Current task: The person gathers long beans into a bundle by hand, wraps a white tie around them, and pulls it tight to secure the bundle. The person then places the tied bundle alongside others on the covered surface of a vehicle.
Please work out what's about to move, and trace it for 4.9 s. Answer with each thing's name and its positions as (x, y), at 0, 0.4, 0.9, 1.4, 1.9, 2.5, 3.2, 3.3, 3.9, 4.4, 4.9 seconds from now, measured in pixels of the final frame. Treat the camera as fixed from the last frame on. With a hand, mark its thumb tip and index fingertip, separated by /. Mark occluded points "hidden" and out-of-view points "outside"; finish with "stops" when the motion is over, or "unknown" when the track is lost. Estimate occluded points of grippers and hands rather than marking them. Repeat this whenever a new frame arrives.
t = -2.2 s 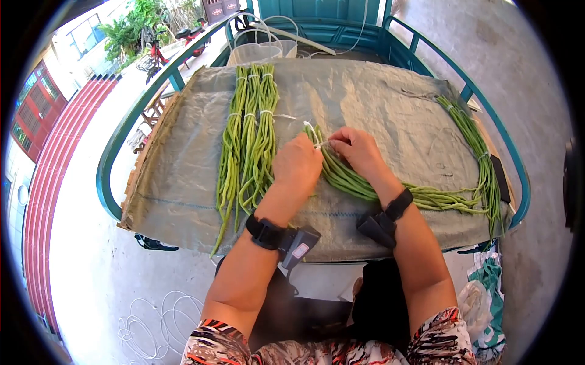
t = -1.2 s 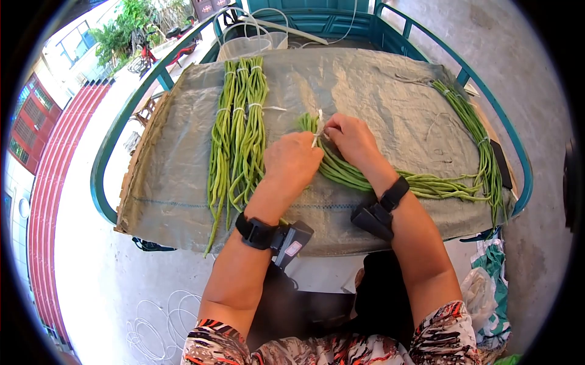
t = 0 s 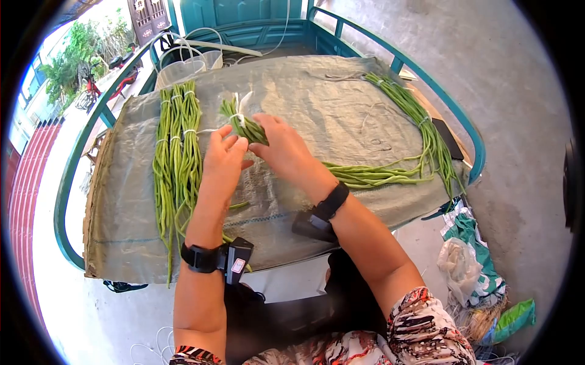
thick bundle of long green beans: (331, 173) (308, 170) (308, 170) (308, 170) (308, 170) (311, 168) (312, 163) (312, 164) (315, 168) (316, 184) (320, 190)
thin white tie: (373, 126) (373, 126) (355, 129) (320, 163) (312, 170) (301, 170) (299, 169) (297, 170) (303, 171) (299, 163) (299, 191)
left hand: (243, 140)/(234, 132) (247, 160)/(240, 145) (263, 156)/(265, 150) (287, 165)/(297, 171) (297, 175)/(308, 170) (301, 177)/(310, 171) (309, 188)/(310, 173) (310, 190)/(313, 179) (309, 179)/(303, 186) (307, 166)/(308, 168) (315, 176)/(311, 174)
right hand: (250, 146)/(256, 123) (338, 124)/(329, 118) (364, 124)/(362, 122) (334, 160)/(336, 159) (329, 166)/(331, 169) (323, 165)/(323, 169) (317, 168)/(312, 173) (314, 169)/(309, 174) (317, 169)/(317, 175) (320, 151)/(323, 157) (324, 134)/(314, 118)

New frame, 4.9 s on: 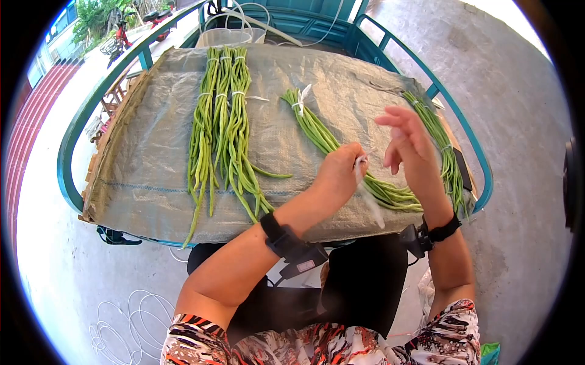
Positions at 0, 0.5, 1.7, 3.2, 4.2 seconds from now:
thick bundle of long green beans: (367, 180) (362, 178) (363, 181) (357, 178) (354, 164)
left hand: (366, 166)/(363, 163) (357, 160)/(352, 160) (356, 171)/(352, 164) (348, 169)/(343, 165) (357, 185)/(353, 186)
right hand: (395, 131)/(388, 116) (372, 166)/(368, 162) (365, 166)/(364, 169) (367, 163)/(364, 169) (357, 154)/(362, 159)

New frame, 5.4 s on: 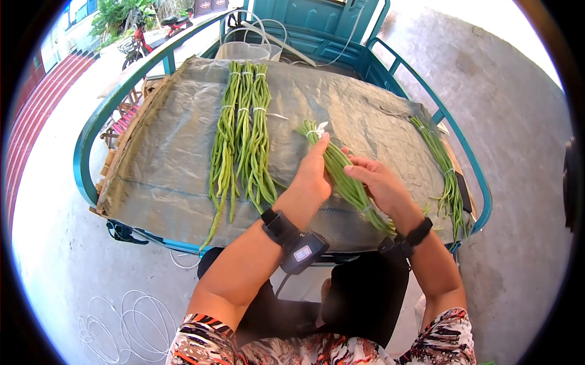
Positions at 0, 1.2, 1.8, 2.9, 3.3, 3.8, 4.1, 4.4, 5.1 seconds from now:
thick bundle of long green beans: (350, 185) (372, 167) (330, 200) (315, 145) (293, 127) (287, 126) (278, 123) stops
white tie: (317, 131) (368, 96) (329, 137) (294, 73) (272, 70) (270, 73) (265, 58) (264, 71) (266, 75)
thin white tie: (367, 209) (367, 184) (329, 199) (309, 121) (287, 112) (280, 116) (271, 112) stops
left hand: (326, 140)/(337, 143) (362, 157)/(362, 152) (347, 210)/(349, 212) (312, 136)/(312, 126) (288, 130)/(283, 122) (288, 134)/(277, 132) stops
right hand: (351, 168)/(343, 167) (384, 133)/(367, 132) (332, 162)/(319, 171) (308, 89)/(303, 93) (285, 82)/(282, 86) (282, 88)/(280, 89) (275, 83)/(275, 81) (276, 88)/(275, 87) (275, 86)/(274, 81)

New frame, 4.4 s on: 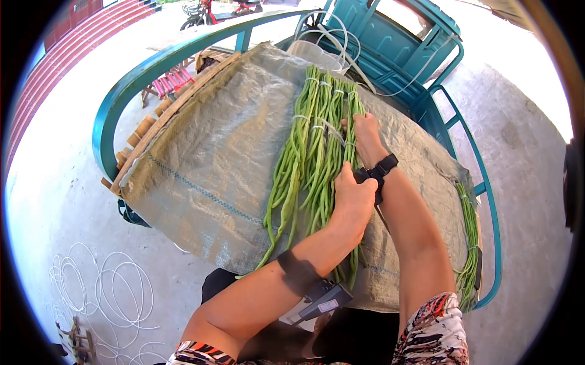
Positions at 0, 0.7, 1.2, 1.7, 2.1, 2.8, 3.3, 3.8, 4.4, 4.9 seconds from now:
thick bundle of long green beans: (352, 157) (354, 161) (356, 166) (359, 162) (364, 166) (362, 171) (364, 179) (363, 180) (367, 180) (368, 173)
white tie: (353, 93) (357, 99) (359, 100) (359, 100) (365, 103) (365, 102) (367, 103) (366, 103) (365, 103) (361, 99)
thin white tie: (348, 143) (350, 147) (342, 150) (364, 145) (352, 143) (364, 143) (364, 147) (364, 149) (369, 154) hidden
left hand: (374, 183)/(345, 165) (372, 183)/(347, 167) (378, 188)/(361, 172) (381, 197)/(366, 171) (381, 207)/(379, 181) (353, 143)/(355, 139) (352, 143)/(356, 135) (355, 146)/(353, 144) (367, 155)/(355, 153) (364, 150)/(358, 148)
right hand: (355, 114)/(353, 112) (360, 114)/(358, 108) (352, 150)/(346, 144) (368, 143)/(367, 142) (357, 137)/(359, 154) (361, 141)/(361, 152) (369, 139)/(366, 149) (367, 139)/(363, 147) (379, 133)/(373, 145) (370, 126)/(364, 138)

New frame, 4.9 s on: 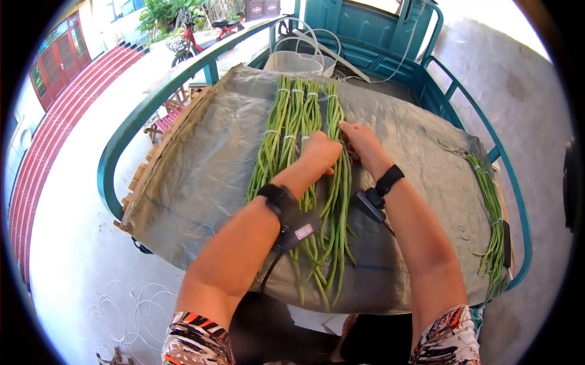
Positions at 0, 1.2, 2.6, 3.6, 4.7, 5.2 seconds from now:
thick bundle of long green beans: (341, 172) (335, 187) (330, 168) stops
slim bundle of long green beans: (492, 210) (492, 210) (474, 219) (424, 194) (438, 218) (438, 218)
white plastic strip: hidden hidden (471, 170) (403, 148) (490, 107) (462, 171)
left hand: (338, 147)/(333, 147) (336, 161)/(324, 150) (408, 252)/(414, 242) (353, 182)/(356, 177) stops
right hand: (342, 121)/(340, 134) (339, 150)/(342, 138) (470, 202)/(469, 199) (415, 159)/(415, 157) (490, 124)/(489, 120) (457, 228)/(459, 231)

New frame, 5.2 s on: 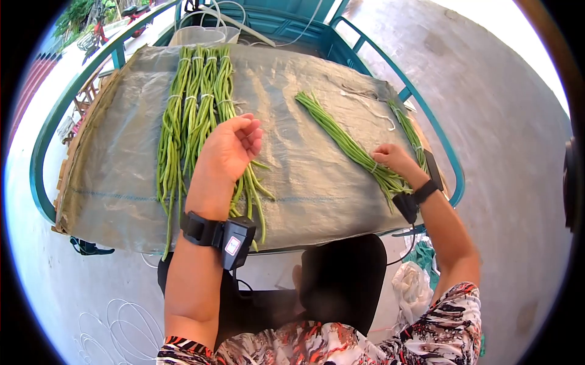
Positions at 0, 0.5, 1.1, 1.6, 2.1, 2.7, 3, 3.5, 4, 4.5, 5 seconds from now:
thin pale string: (375, 167) (375, 165) (367, 159) (356, 149) (357, 145) (378, 153) hidden hidden hidden hidden hidden
right hand: (373, 155)/(376, 159) (371, 155)/(372, 158) (366, 139)/(365, 140) (362, 138)/(363, 139) (366, 138)/(364, 139) (399, 98)/(395, 99) (422, 64)/(419, 64) (375, 257)/(375, 260) (326, 286)/(328, 286) (338, 288)/(338, 290) (413, 229)/(398, 238)

